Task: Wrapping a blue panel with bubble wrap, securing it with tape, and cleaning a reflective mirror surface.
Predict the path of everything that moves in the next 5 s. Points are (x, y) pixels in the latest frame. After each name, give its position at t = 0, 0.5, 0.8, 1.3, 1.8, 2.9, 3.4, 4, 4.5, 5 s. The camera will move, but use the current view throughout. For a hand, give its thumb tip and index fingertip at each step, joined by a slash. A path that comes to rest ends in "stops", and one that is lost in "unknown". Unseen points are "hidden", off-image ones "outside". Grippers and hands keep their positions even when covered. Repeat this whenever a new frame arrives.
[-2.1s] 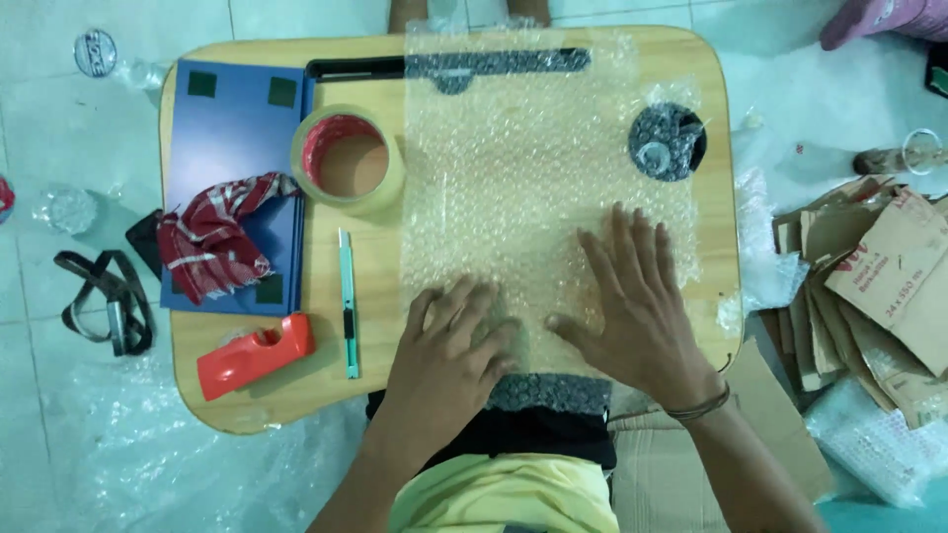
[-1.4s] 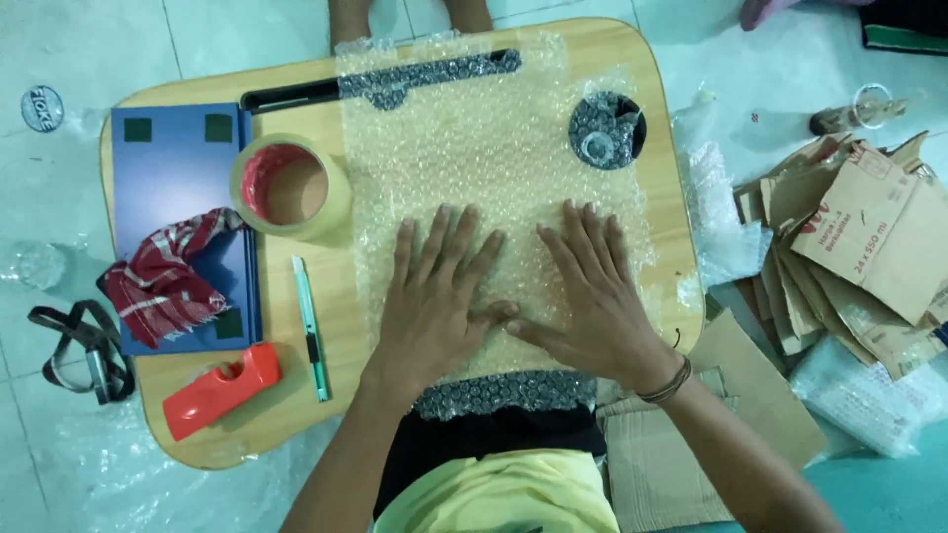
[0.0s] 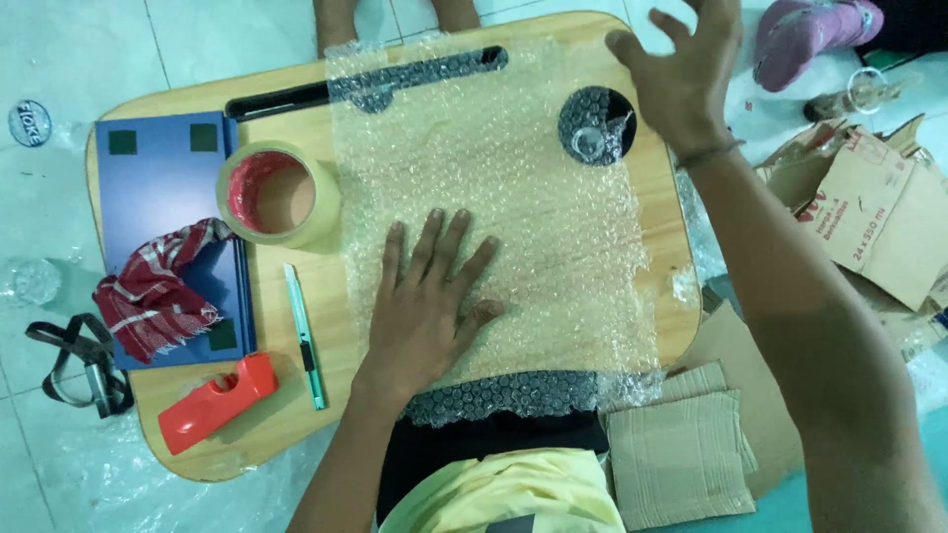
red and white checked cloth: (156, 293) (156, 293) (156, 293) (156, 293) (156, 293) (276, 95) (305, 109) stops
blue-backed rectangular mirror panel: (169, 237) (169, 237) (169, 237) (169, 237) (169, 237) (169, 237) (194, 264) (237, 242) (216, 267) (211, 259)
left hand: (501, 306)/(489, 240) (503, 301)/(490, 231) (498, 302)/(464, 216) (402, 281)/(413, 187) (251, 281)/(199, 253) (136, 149)/(107, 153) (122, 230)/(68, 269) (283, 308)/(152, 291) (259, 326)/(117, 316) (287, 334)/(120, 314)
right hand: (614, 35)/outside (552, 186)/(569, 96) (544, 177)/(568, 100) (489, 310)/(483, 217) (504, 309)/(492, 208) (430, 276)/(418, 187) (240, 237)/(125, 258) (307, 233)/(139, 254) (310, 241)/(123, 251) unknown

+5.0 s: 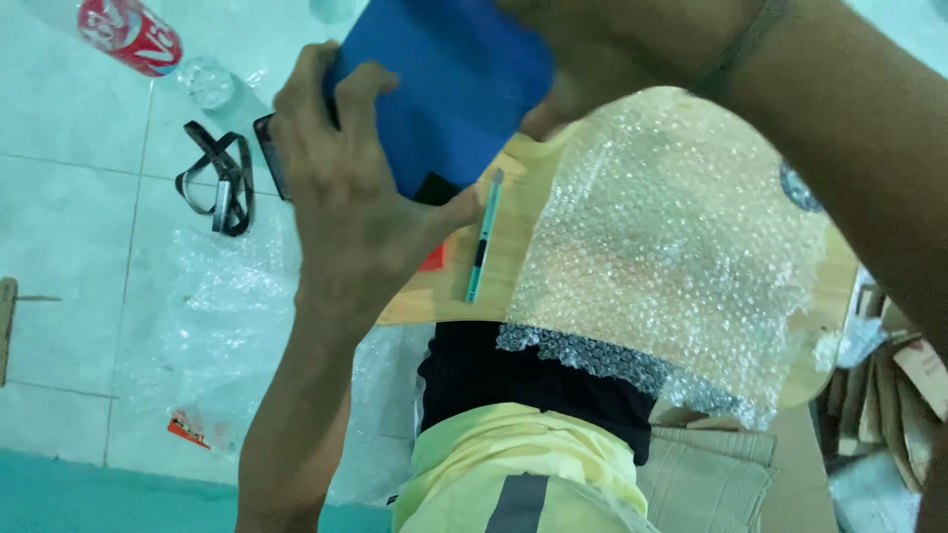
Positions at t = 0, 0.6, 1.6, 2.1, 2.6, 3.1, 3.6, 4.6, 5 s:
blue-backed rectangular mirror panel: (441, 89) (777, 184) (667, 278) (647, 279) (690, 292) (697, 305) stops
left hand: (480, 192)/(395, 82) (669, 274)/(671, 180) (591, 339)/(699, 218) (577, 324)/(666, 215) (613, 336)/(688, 218) (779, 419)/(793, 413) (767, 419)/(760, 395) (774, 408)/(793, 398) (778, 427)/(789, 394)

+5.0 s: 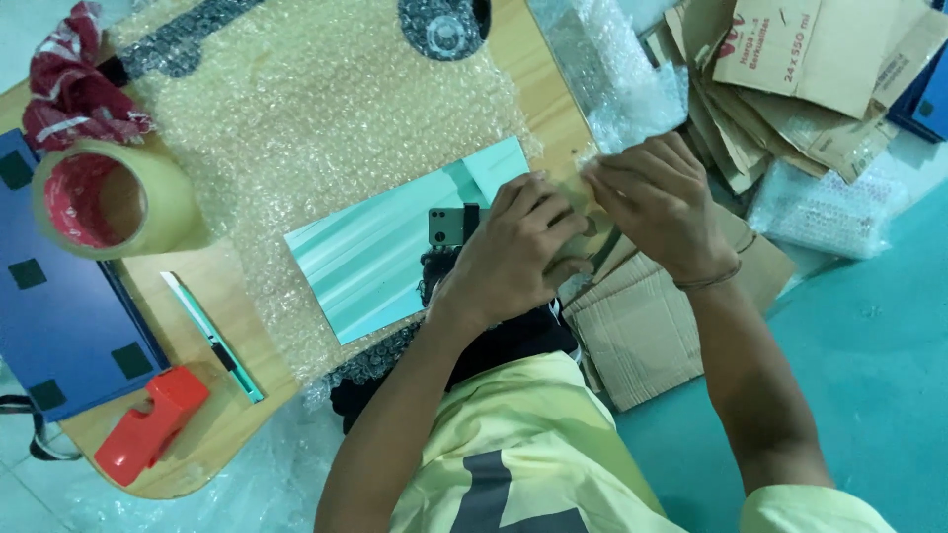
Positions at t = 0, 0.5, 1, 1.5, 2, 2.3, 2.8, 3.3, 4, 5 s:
red and white checked cloth: (77, 86) (77, 86) (77, 86) (77, 86) (77, 86) (77, 86) (77, 86) (77, 86) (74, 95) (369, 233)
blue-backed rectangular mirror panel: (415, 240) (415, 240) (415, 240) (423, 226) (422, 227) (418, 231) (408, 235) (396, 237) (397, 245) (397, 245)
left hand: (591, 265)/(580, 228) (592, 268)/(583, 224) (563, 279)/(541, 238) (401, 300)/(362, 190) (388, 297)/(354, 208) (373, 296)/(334, 230) (376, 314)/(328, 243) (370, 319)/(298, 237) (36, 141)/(38, 133) (359, 292)/(350, 245)
right hand: (583, 171)/(591, 166) (602, 191)/(602, 194) (548, 258)/(565, 146) (529, 258)/(541, 173) (537, 260)/(541, 200) (538, 261)/(545, 204) (540, 269)/(549, 197) (496, 285)/(489, 205) (500, 279)/(501, 162) (502, 285)/(517, 179)

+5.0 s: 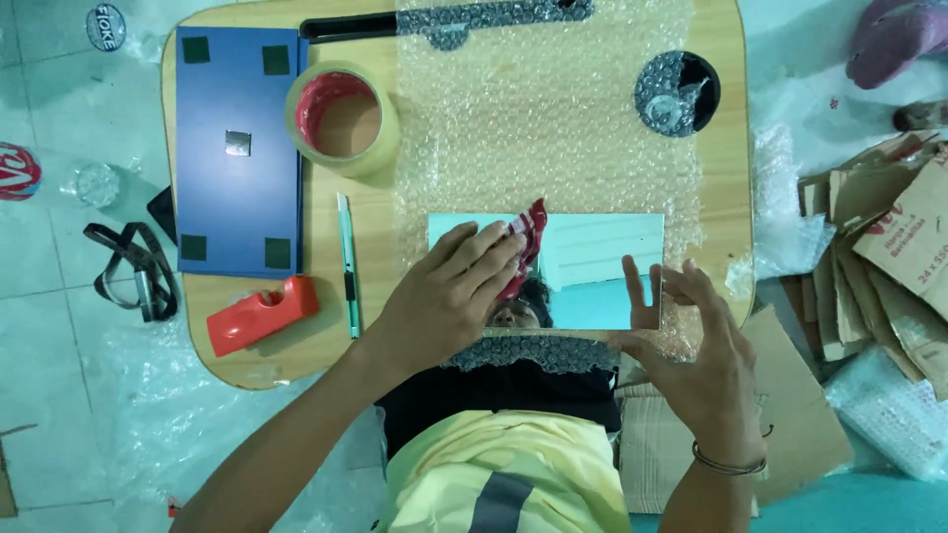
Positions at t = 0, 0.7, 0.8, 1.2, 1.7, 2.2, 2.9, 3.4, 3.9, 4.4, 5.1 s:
red and white checked cloth: (518, 249) (607, 234) (597, 273) (534, 299) (606, 309) (504, 305) (516, 300) (608, 296) (490, 261) (456, 223) (490, 268)
left hand: (506, 295)/(518, 254) (571, 286)/(607, 245) (550, 312)/(592, 281) (491, 338)/(538, 319) (550, 342)/(589, 329) (459, 337)/(508, 324) (494, 337)/(519, 319) (572, 321)/(585, 312) (477, 293)/(499, 275) (453, 269)/(475, 241) (463, 307)/(498, 292)
right hand: (612, 346)/(686, 265) (610, 345)/(703, 261) (610, 347)/(704, 260) (615, 347)/(703, 263) (613, 351)/(706, 258) (610, 353)/(693, 263) (611, 350)/(695, 261) (611, 350)/(691, 258) (608, 343)/(682, 267) (638, 346)/(686, 321) (672, 340)/(756, 285)

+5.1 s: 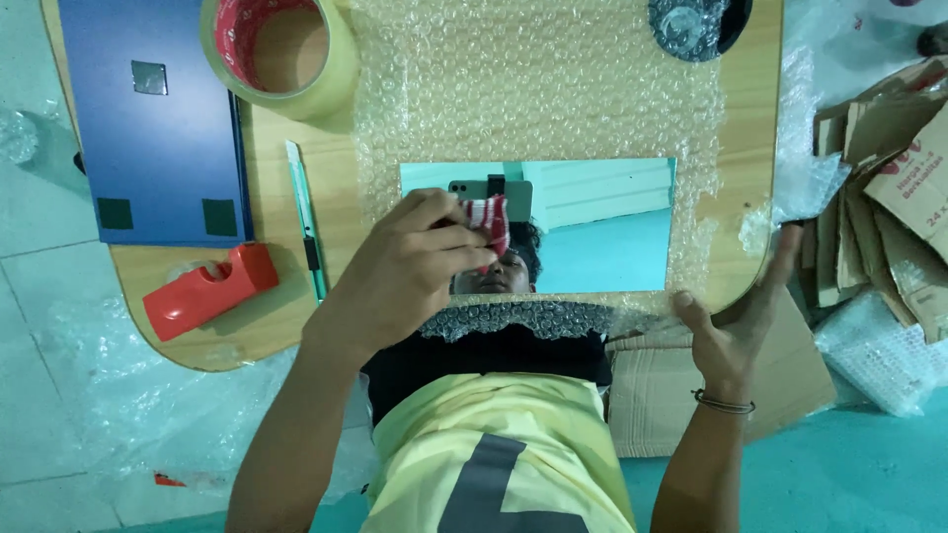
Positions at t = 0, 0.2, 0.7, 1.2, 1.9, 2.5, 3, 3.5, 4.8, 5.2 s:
red and white checked cloth: (480, 227) (541, 225) (681, 154) (669, 253) (664, 185) (654, 152) (599, 253) (455, 249) (469, 248) (583, 252)
left hand: (452, 275)/(493, 257) (526, 262)/(547, 252) (650, 176)/(654, 186) (659, 269)/(651, 266) (678, 213)/(674, 214) (655, 205)/(668, 185) (607, 307)/(617, 282) (460, 284)/(486, 270) (477, 286)/(498, 268) (601, 290)/(609, 274)
right hand: (679, 296)/(777, 235) (681, 295)/(707, 261) (667, 292)/(702, 255) (681, 288)/(704, 258) (666, 296)/(700, 248) (670, 289)/(683, 260) (672, 295)/(698, 258) (675, 295)/(691, 268) (677, 297)/(709, 251) (676, 291)/(711, 245)

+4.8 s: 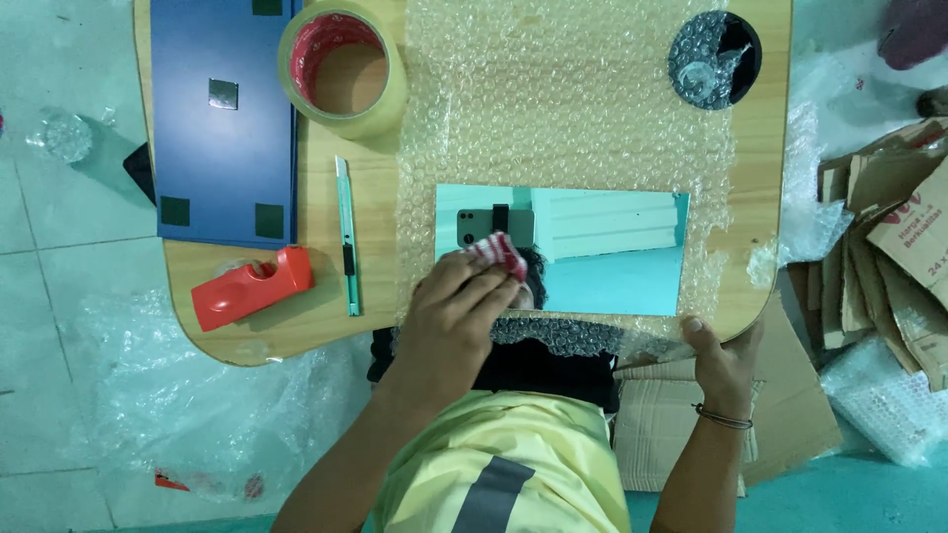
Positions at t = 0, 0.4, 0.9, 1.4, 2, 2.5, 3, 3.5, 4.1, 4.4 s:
red and white checked cloth: (496, 259) (602, 271) (590, 247) (554, 216) (615, 230) (483, 198) (644, 220) (640, 195) (465, 180) (469, 228)
left hand: (501, 295)/(523, 279) (617, 307)/(625, 293) (596, 281)/(602, 270) (572, 254)/(574, 235) (606, 273)/(618, 265) (509, 245)/(509, 226) (649, 258)/(643, 258) (643, 231)/(641, 233) (478, 210)/(494, 203) (478, 259)/(496, 251)
right hand: (687, 325)/(718, 283) (686, 318)/(720, 277) (683, 321)/(714, 280) (669, 309)/(710, 286) (672, 311)/(710, 280) (678, 318)/(716, 271) (678, 317)/(719, 269) (673, 322)/(718, 274) (675, 315)/(712, 270) (676, 311)/(712, 286)

